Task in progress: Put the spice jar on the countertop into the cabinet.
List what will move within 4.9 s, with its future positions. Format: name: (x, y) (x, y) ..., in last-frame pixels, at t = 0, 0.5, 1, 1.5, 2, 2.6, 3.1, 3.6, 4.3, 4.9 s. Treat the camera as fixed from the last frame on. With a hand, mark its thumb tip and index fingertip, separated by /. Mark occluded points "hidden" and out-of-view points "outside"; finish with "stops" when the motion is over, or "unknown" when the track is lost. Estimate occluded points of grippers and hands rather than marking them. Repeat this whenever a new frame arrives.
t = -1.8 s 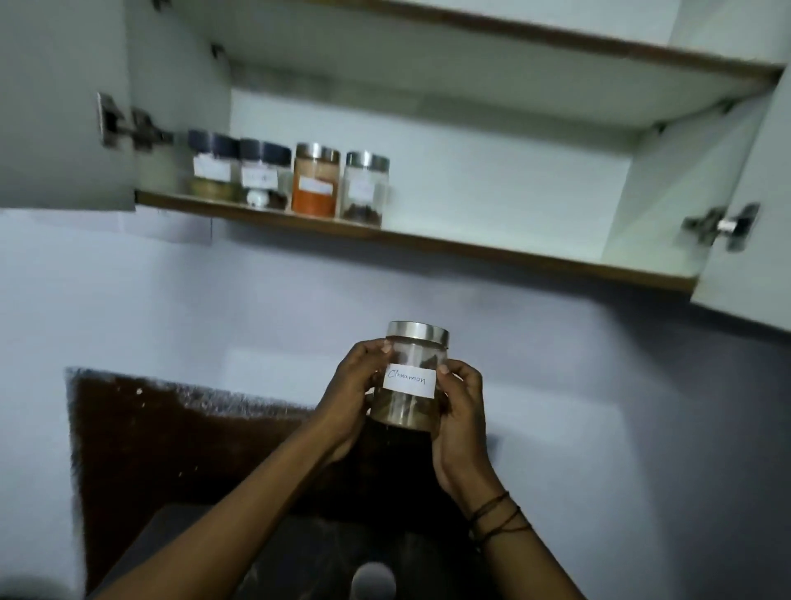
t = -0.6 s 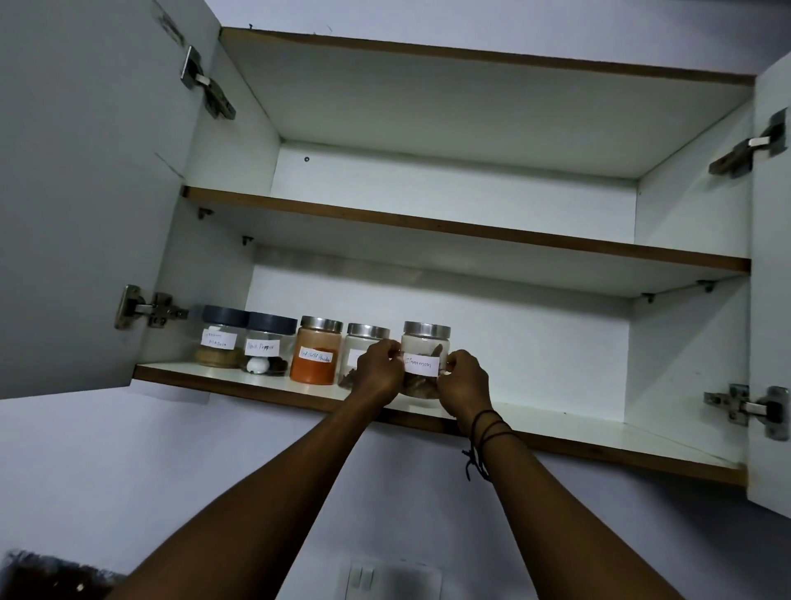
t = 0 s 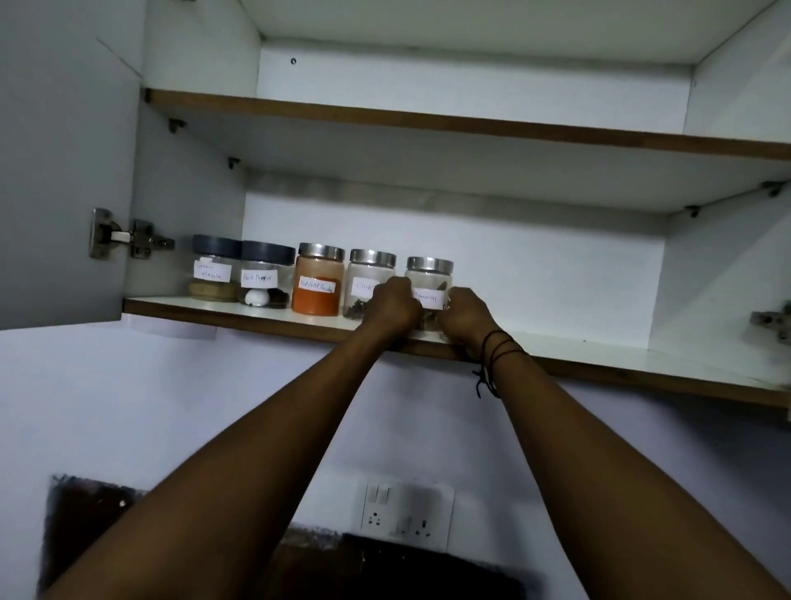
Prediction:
steel-lidded brown spice jar: outside outside outside outside outside outside outside outside (451, 457) (494, 284)
left hand: (414, 299)/(412, 303) (416, 384)/(427, 368) outside outside outside outside outside outside (417, 450)/(429, 407) (481, 274)/(468, 263)
right hand: (433, 316)/(434, 309) (426, 398)/(423, 374) outside outside outside outside outside outside (487, 461)/(483, 442) (532, 291)/(525, 278)

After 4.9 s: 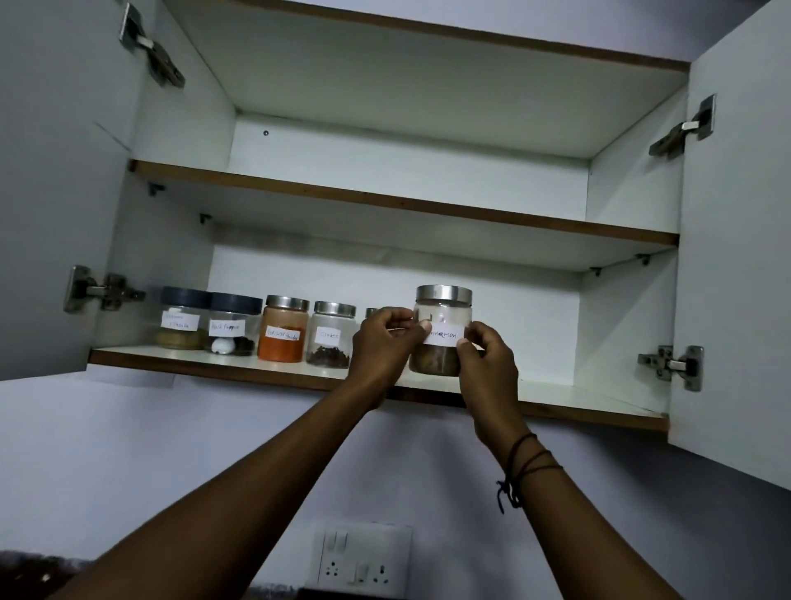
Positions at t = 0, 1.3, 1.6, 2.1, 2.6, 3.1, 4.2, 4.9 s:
steel-lidded brown spice jar: (440, 330) (430, 344) stops
steel-lidded black pepper jar: outside outside outside outside outside outside (473, 525) (495, 340)
left hand: (425, 325)/(415, 315) (447, 400)/(456, 395) outside outside outside outside (444, 481)/(473, 490) (476, 328)/(469, 324)
right hand: (465, 339)/(460, 328) (478, 418)/(477, 397) outside outside outside outside (508, 525)/(497, 498) (519, 344)/(509, 340)

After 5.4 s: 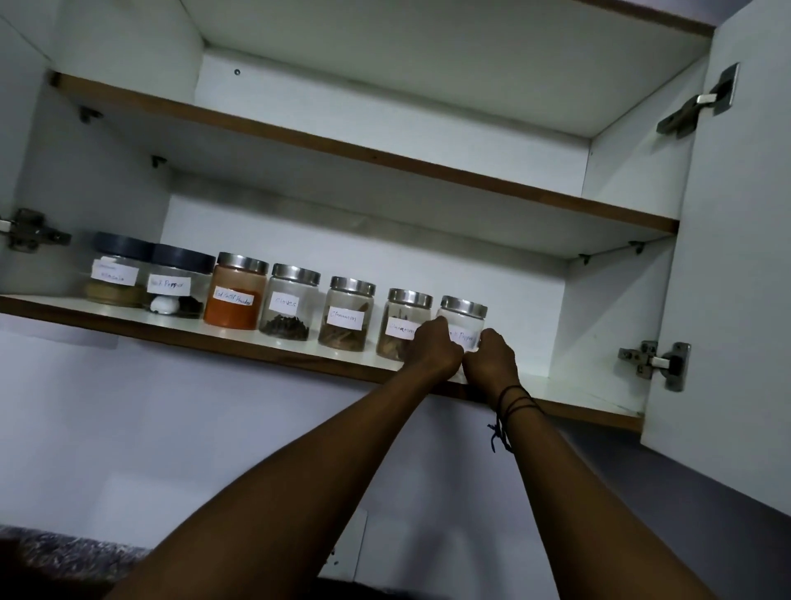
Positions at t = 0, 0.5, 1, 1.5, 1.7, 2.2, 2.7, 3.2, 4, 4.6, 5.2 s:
steel-lidded green fennel jar: outside outside outside outside outside outside outside outside (507, 444) (525, 341) (521, 353)
left hand: (450, 346)/(447, 337) (470, 348)/(462, 355) outside outside outside outside outside outside (485, 429)/(485, 415) (509, 328)/(510, 326) (521, 366)/(509, 353)
right hand: (466, 354)/(471, 346) (469, 358)/(463, 356) outside outside outside outside outside outside (551, 453)/(539, 446) (543, 357)/(544, 354) (538, 372)/(544, 361)

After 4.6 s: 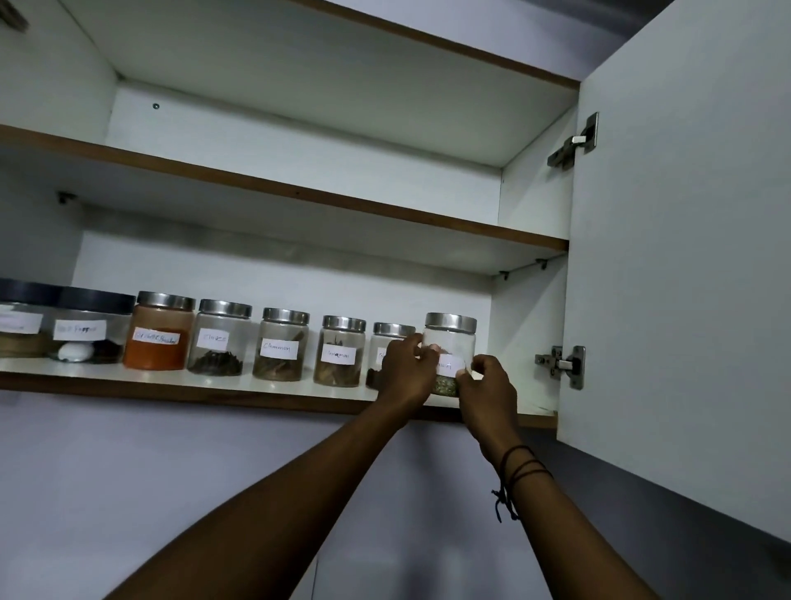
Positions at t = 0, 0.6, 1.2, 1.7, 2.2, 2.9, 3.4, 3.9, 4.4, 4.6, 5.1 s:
grey-lidded spice powder jar: outside outside outside outside outside outside outside (457, 484) (497, 370) (506, 375) (508, 372)
left hand: (433, 343)/(435, 341) (450, 377)/(440, 365) (465, 463)/(461, 432) outside outside outside outside (430, 460)/(447, 443) (482, 357)/(473, 344) (496, 377)/(486, 361) (513, 391)/(504, 377)
right hand: (465, 367)/(465, 364) (466, 381)/(471, 369) (451, 483)/(454, 453) outside outside outside outside (490, 491)/(497, 487) (509, 403)/(523, 376) (517, 404)/(519, 384) (522, 398)/(525, 384)

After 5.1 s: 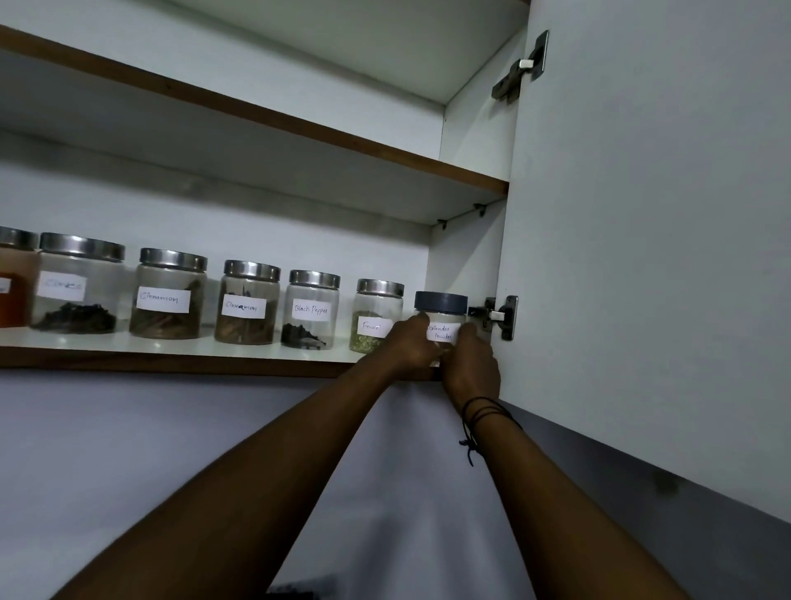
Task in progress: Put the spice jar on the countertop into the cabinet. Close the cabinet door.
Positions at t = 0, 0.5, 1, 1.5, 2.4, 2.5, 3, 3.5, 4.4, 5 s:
wooden cabinet door with white inner face: (653, 235) (653, 235) (653, 235) (746, 155) (566, 48) (507, 37) (378, 138) (365, 158) (344, 119) (344, 119)
left hand: (443, 346)/(435, 332) (465, 332)/(455, 336) (771, 215)/(740, 182) outside unknown
right hand: (453, 353)/(457, 339) (457, 348)/(449, 337) (769, 261)/(769, 208) outside (728, 51)/outside (449, 116)/outside (162, 264)/(171, 162) (195, 280)/(182, 185) unknown

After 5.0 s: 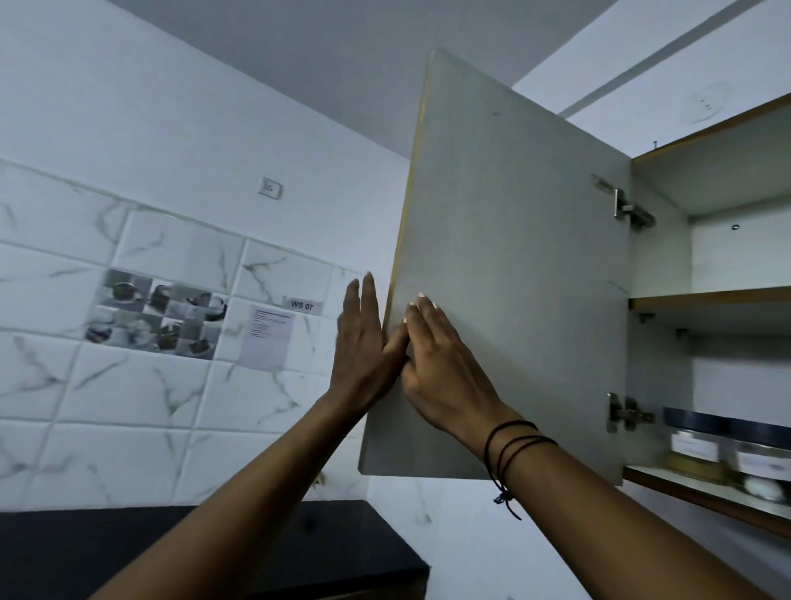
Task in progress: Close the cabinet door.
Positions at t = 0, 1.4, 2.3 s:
wooden cabinet door with white inner face: (509, 285) outside (780, 310)
left hand: (404, 321)/(372, 278) outside outside
right hand: (410, 352)/(411, 297) outside outside

